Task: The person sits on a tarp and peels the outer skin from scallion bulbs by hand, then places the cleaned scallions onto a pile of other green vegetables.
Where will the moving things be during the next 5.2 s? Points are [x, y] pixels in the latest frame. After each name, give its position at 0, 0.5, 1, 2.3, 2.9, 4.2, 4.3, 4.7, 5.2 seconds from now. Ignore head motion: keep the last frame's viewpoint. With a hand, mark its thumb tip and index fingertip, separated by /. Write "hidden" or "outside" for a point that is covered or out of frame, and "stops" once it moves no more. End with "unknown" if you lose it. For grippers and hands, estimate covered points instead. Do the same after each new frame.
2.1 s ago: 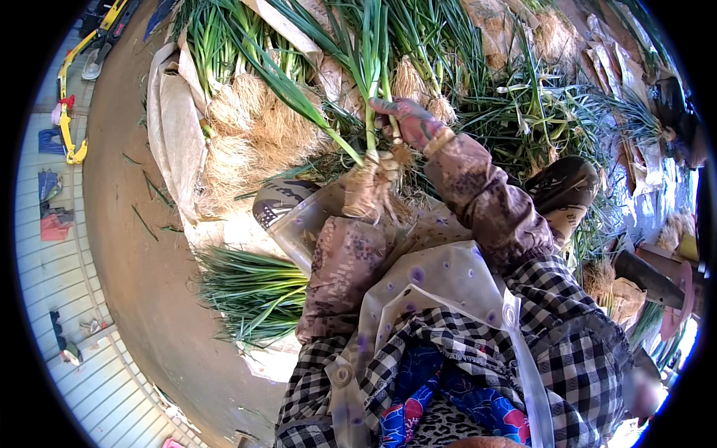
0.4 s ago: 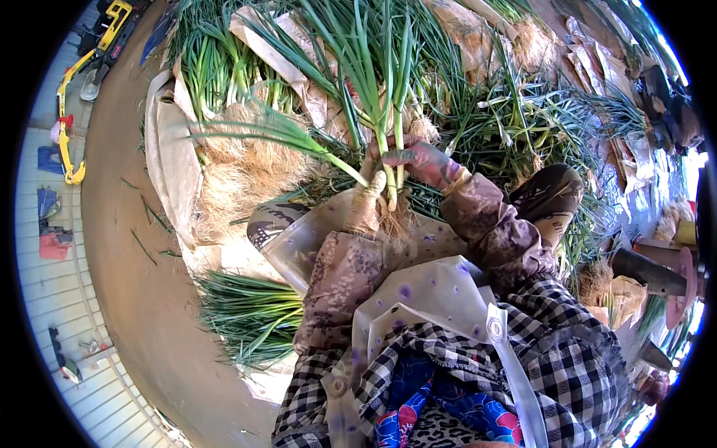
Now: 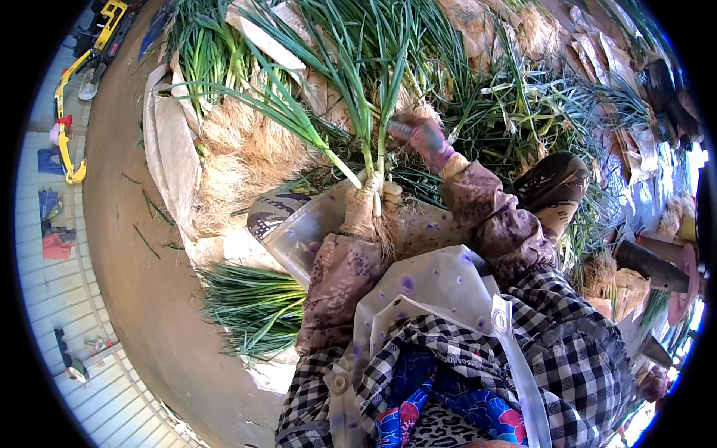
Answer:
bunch of scallions: [364, 121] [361, 150] [341, 162] [335, 150] [362, 165] [321, 120] [341, 103] [208, 59] [280, 116]
small clump of scallions: [409, 71] [409, 71] [409, 71] [409, 71] [409, 71] [409, 71] [409, 71] [405, 63] [379, 77]
left hand: [377, 173]/[386, 172] [354, 193]/[376, 182] [342, 211]/[347, 188] [322, 208]/[349, 199] [382, 228]/[384, 215] [335, 142]/[348, 146] [350, 119]/[367, 117] [254, 76]/[277, 66] [331, 129]/[336, 124]
right hand: [392, 130]/[391, 124] [417, 95]/[417, 96] [368, 142]/[368, 151] [355, 171]/[350, 182] [425, 114]/[419, 115] [582, 92]/[578, 87] [567, 89]/[570, 91] [428, 96]/[431, 93] [387, 126]/[384, 116]

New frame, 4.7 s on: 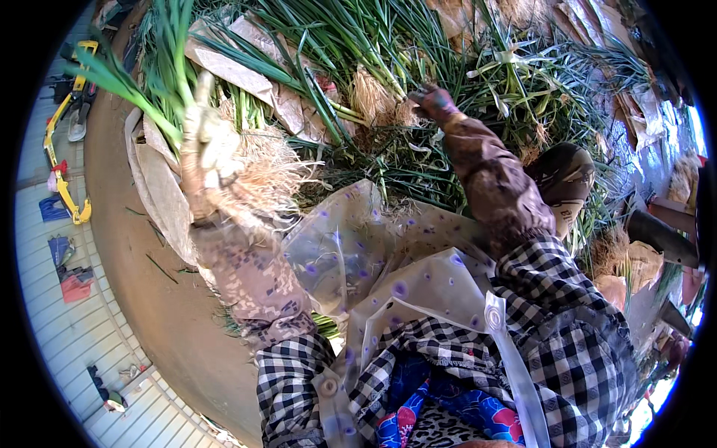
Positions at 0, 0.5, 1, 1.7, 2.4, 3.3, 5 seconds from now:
bunch of scallions: [179, 112] [263, 144] [285, 157] [298, 155] [297, 168] [312, 162] [315, 143]
small clump of scallions: [379, 65] [340, 93] [316, 132] [326, 128] [321, 144] [340, 139] hidden
left hand: [225, 118]/[245, 103] [313, 149]/[319, 141] [340, 177]/[338, 172] [350, 173]/[351, 167] [350, 181]/[359, 182] [373, 190]/[373, 188] [362, 165]/[373, 156]
right hand: [409, 93]/[413, 89] [366, 137]/[363, 126] [343, 140]/[343, 122] [476, 85]/[484, 73] [356, 160]/[357, 163] [367, 125]/[371, 128] [371, 187]/[375, 183]

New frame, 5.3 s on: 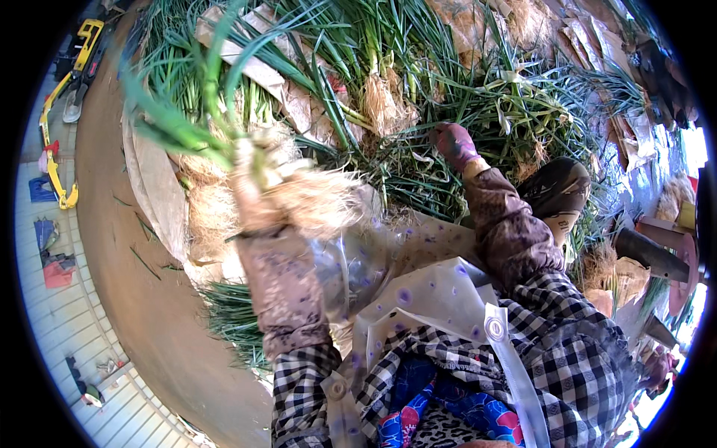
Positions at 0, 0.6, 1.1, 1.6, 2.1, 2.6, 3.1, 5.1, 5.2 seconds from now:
bunch of scallions: [218, 134] [256, 147] [296, 147] [298, 164] [314, 166] [327, 163] [350, 143] [326, 165] [327, 166]
thick scallion with roots: [373, 54] [386, 35] [374, 93] [354, 118] [368, 127] [376, 125] hidden [383, 130] [382, 133]
left hand: [251, 140]/[267, 141] [301, 149]/[313, 133] [340, 163]/[347, 161] [357, 180]/[358, 182] [375, 192]/[369, 190] [384, 199]/[374, 196] [388, 204]/[373, 201] [382, 202]/[380, 188] [381, 202]/[378, 188]
right hand: [427, 135]/[428, 134] [410, 79]/[410, 77] [373, 152]/[367, 146] [400, 113]/[398, 113] [384, 118]/[381, 120] [381, 133]/[382, 133] [376, 169]/[380, 164] [391, 183]/[386, 179] [385, 223]/[382, 214]

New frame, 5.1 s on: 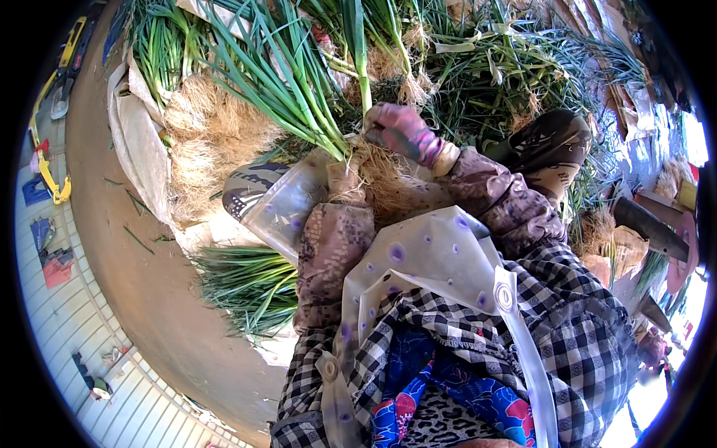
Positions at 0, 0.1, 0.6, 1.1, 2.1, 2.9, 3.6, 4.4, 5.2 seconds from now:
bunch of scallions: [305, 114] [306, 115] [315, 107] [308, 106] [285, 106] [281, 129] [293, 125] stops
left hand: [365, 149]/[363, 136] [364, 150]/[362, 136] [361, 143]/[355, 127] [359, 135]/[366, 132] [328, 130]/[337, 128] [345, 137]/[341, 123] [354, 147]/[356, 142] [355, 137]/[359, 136] [348, 138]/[352, 133]
right hand: [373, 128]/[368, 124] [368, 169]/[365, 160] [391, 75]/[387, 76] [355, 106]/[353, 95] [369, 147]/[369, 143] [365, 70]/[358, 76] [353, 154]/[351, 145] [404, 81]/[397, 80] [352, 112]/[356, 103]

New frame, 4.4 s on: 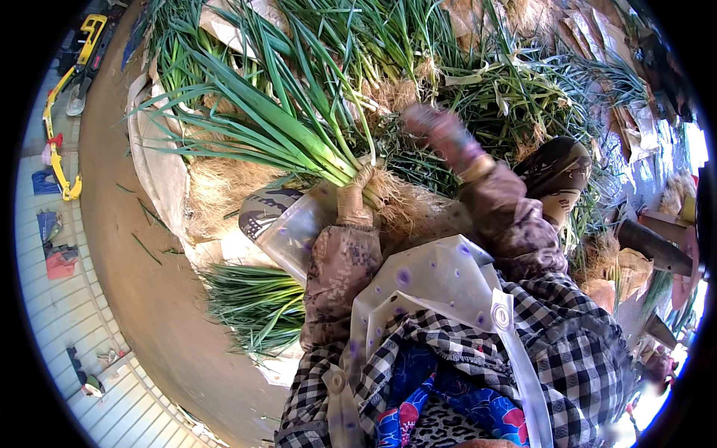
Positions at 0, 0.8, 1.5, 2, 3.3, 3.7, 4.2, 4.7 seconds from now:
bunch of scallions: [311, 143] [312, 147] [333, 146] [264, 112] [285, 87] [293, 82] [280, 96] [284, 105]
thin scallion: hidden hidden hidden [438, 29] [438, 29] [438, 29] [434, 53] [553, 87]
left hand: [369, 164]/[374, 164] [363, 166]/[367, 160] [371, 188]/[384, 173] [305, 147]/[318, 127] [322, 108]/[333, 103] [335, 100]/[344, 96] [322, 115]/[329, 108] [321, 122]/[330, 117]
right hand: [419, 113]/[412, 111] [369, 140]/[373, 131] [399, 81]/[394, 84] [445, 79]/[447, 82] [501, 61]/[508, 69] [509, 69]/[513, 66] [436, 90]/[434, 86] [550, 108]/[566, 100]

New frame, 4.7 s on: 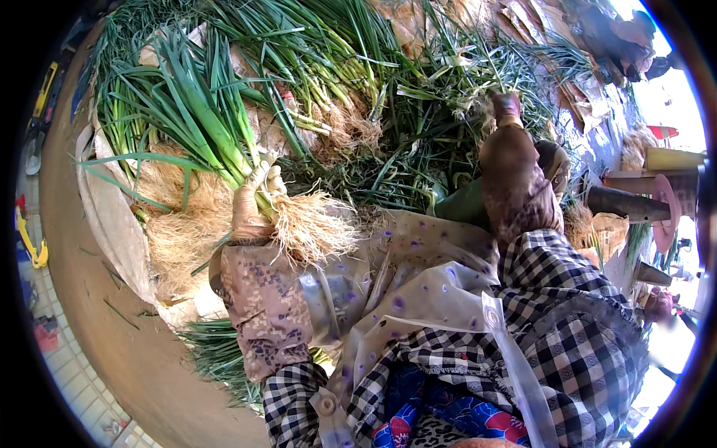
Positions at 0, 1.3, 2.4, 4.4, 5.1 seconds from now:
bunch of scallions: [226, 151] [240, 162] [246, 169] [268, 150] [263, 152]
left hand: [264, 163]/[273, 156] [278, 172]/[276, 165] [279, 183]/[282, 172] [322, 178]/[312, 168] [307, 181]/[302, 170]
right hand: [489, 100]/[503, 88] [305, 196]/[294, 172] [265, 175]/[270, 171] [333, 135]/[335, 131] [496, 55]/[488, 52]

